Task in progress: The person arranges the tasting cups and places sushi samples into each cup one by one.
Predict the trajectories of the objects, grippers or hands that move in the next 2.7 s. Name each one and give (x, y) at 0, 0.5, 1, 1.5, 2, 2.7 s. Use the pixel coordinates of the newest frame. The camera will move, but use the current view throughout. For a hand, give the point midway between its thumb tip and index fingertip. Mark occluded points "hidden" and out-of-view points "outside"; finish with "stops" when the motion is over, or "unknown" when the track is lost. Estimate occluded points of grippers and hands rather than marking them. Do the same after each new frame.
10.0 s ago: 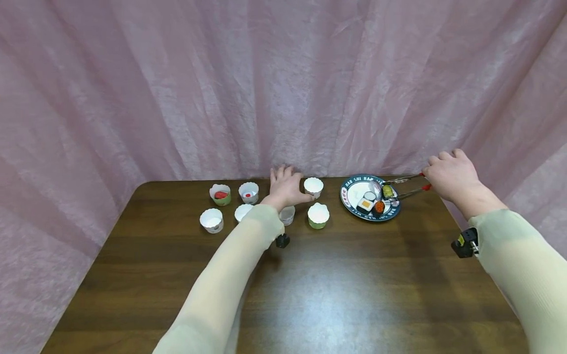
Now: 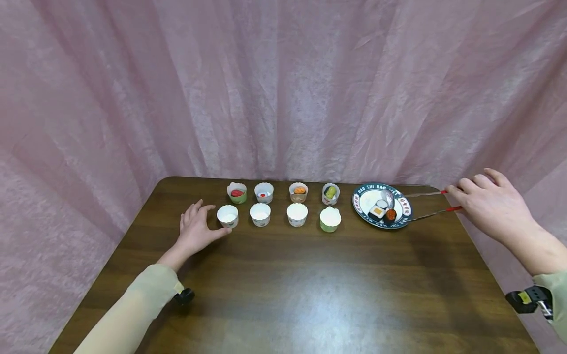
metal tongs with red handles: (442, 202) (435, 197) (427, 194) (427, 195) (427, 196) (415, 176)
red roe sushi: (391, 215) (391, 215) (391, 215) (392, 216) (396, 215) (374, 194)
right hand: (450, 201) (440, 192) (429, 188) (427, 189) (429, 190) (416, 171)

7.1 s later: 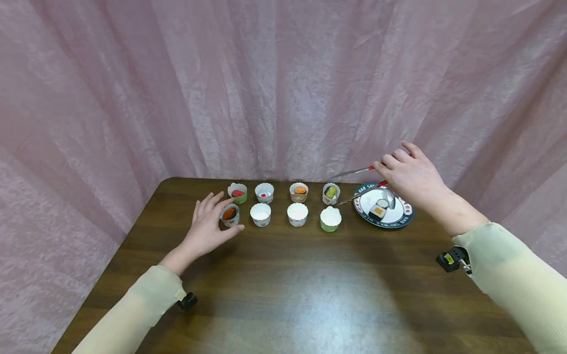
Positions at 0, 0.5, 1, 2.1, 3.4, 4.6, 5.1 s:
metal tongs with red handles: (373, 178) (404, 182) (419, 186) (403, 186) (399, 186) (387, 175) (357, 173)
square sushi roll with yellow center: (377, 212) (377, 212) (377, 212) (377, 212) (377, 210) (355, 196) (326, 197)
left hand: (236, 213) (244, 218) (252, 214) (257, 215) stops
right hand: (377, 172) (406, 176) (421, 177) (401, 181) (399, 181) (388, 170) (360, 164)

